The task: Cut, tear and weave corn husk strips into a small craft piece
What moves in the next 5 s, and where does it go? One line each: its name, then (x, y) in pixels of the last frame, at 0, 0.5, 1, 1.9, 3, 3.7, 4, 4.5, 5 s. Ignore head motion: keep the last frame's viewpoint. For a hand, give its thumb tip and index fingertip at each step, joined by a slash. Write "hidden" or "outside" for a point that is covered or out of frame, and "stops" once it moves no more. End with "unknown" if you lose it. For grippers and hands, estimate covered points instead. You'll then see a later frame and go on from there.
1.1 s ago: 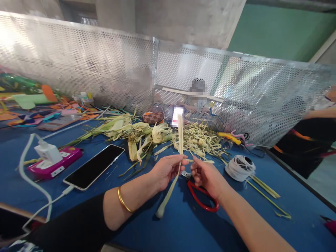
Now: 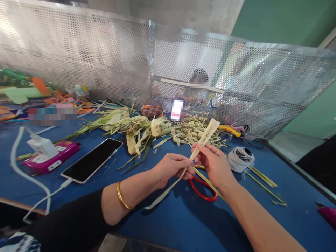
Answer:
pale corn husk strips: (191, 160) (189, 160) (186, 156) (187, 159) (175, 153) (175, 150) (175, 151) (178, 152) (184, 155)
left hand: (196, 161)/(193, 167) (196, 161)/(192, 165) (189, 156)/(193, 159) (191, 160)/(190, 165) unknown
right hand: (198, 145)/(194, 146) (197, 147)/(197, 149) (197, 150)/(197, 156) (195, 149)/(202, 159) (184, 167)/(180, 165) (184, 172)/(178, 168) (180, 170)/(179, 173) (186, 170)/(178, 171) (199, 156)/(196, 159)

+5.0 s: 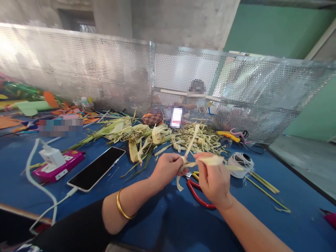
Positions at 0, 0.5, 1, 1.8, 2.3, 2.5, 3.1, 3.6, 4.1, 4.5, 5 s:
pale corn husk strips: (184, 162) (186, 160) (177, 155) (190, 164) (193, 161) (190, 160) (181, 154) (188, 157) (187, 157) stops
left hand: (186, 158)/(188, 167) (190, 157)/(193, 163) (179, 150)/(182, 153) (197, 163)/(191, 166) (198, 170)/(196, 164) (195, 163)/(194, 164) (184, 151)/(182, 156) (193, 160)/(193, 161) (189, 160)/(188, 161) (189, 160)/(186, 159) (188, 157)/(184, 159)
right hand: (198, 162)/(196, 165) (189, 159)/(193, 167) (190, 164)/(186, 160) (195, 157)/(191, 159) (195, 155)/(194, 160) (194, 155)/(193, 156) (194, 163)/(189, 146) (197, 153)/(193, 159) (207, 150)/(200, 152) (198, 161)/(200, 167) (190, 164)/(187, 160)

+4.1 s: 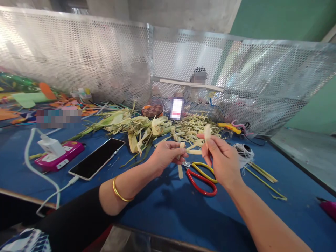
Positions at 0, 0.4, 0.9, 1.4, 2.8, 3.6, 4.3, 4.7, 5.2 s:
pale corn husk strips: (186, 147) (187, 147) (184, 147) (188, 150) (189, 150) (197, 156) (202, 166) (200, 159) (189, 146)
left hand: (188, 150)/(187, 151) (188, 150)/(185, 150) (187, 147)/(183, 149) (188, 150)/(184, 152) (191, 154)/(190, 153) (193, 159)/(193, 163) (204, 180)/(200, 181) (206, 170)/(199, 173) (195, 147)/(190, 153)
right hand: (207, 140)/(199, 142) (198, 151)/(199, 157) (189, 154)/(187, 150) (225, 131)/(206, 138) (192, 151)/(194, 146) (198, 152)/(199, 156) (217, 133)/(216, 138) (212, 134)/(211, 133) (200, 146)/(196, 151)

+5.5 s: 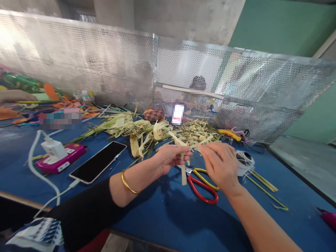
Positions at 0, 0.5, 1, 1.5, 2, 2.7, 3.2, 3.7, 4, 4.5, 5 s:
pale corn husk strips: (187, 148) (183, 153) (185, 159) (188, 149) (194, 160) (199, 172) (198, 169) (195, 162) (193, 162) (194, 162) (188, 150)
left hand: (190, 148)/(189, 152) (186, 147)/(189, 152) (187, 150)/(190, 151) (188, 147)/(191, 150) (200, 163)/(197, 167) (209, 183)/(202, 186) (206, 168)/(202, 177) (201, 161)/(199, 168) (199, 160)/(198, 166) (201, 161)/(200, 165) (189, 146)/(191, 147)
right hand: (201, 154)/(195, 149) (185, 168)/(181, 166) (188, 173)/(181, 174) (205, 151)/(199, 151) (196, 151)/(197, 159) (194, 156)/(199, 163) (204, 148)/(201, 151) (199, 150)/(198, 157) (200, 148)/(200, 158) (201, 147)/(203, 159) (190, 158)/(187, 161)

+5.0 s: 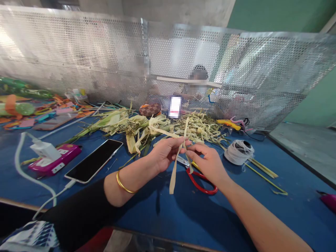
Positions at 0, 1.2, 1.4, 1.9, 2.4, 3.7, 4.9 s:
pale corn husk strips: (184, 143) (187, 146) (186, 146) (195, 168) (194, 159) (181, 144) (191, 165)
left hand: (185, 139)/(187, 140) (190, 149)/(190, 148) (189, 148)/(190, 147) (205, 171)/(201, 177) (200, 157)/(198, 164) (186, 141)/(184, 143) (199, 166)/(196, 173)
right hand: (186, 151)/(184, 154) (182, 164)/(181, 165) (187, 161)/(177, 157) (190, 151)/(196, 160) (201, 142)/(196, 144) (184, 156)/(190, 170) (189, 151)/(193, 158)

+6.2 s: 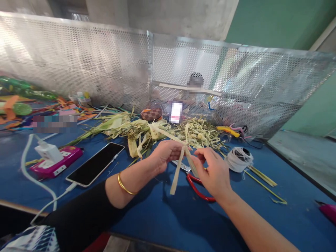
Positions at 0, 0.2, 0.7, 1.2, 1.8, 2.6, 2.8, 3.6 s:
pale corn husk strips: (185, 146) (187, 152) (188, 155) (191, 157) (189, 153) (186, 148) stops
left hand: (187, 145)/(188, 147) (193, 150)/(192, 155) (194, 154)/(191, 157) (199, 153)/(195, 161) (194, 150)/(192, 156) (188, 147)/(190, 152) stops
right hand: (192, 157)/(193, 157) (196, 149)/(192, 152) (200, 150)/(200, 156) (201, 147)/(199, 151) (201, 146)/(197, 154) (189, 160)/(194, 172) (195, 155)/(198, 164) (189, 156)/(192, 162)

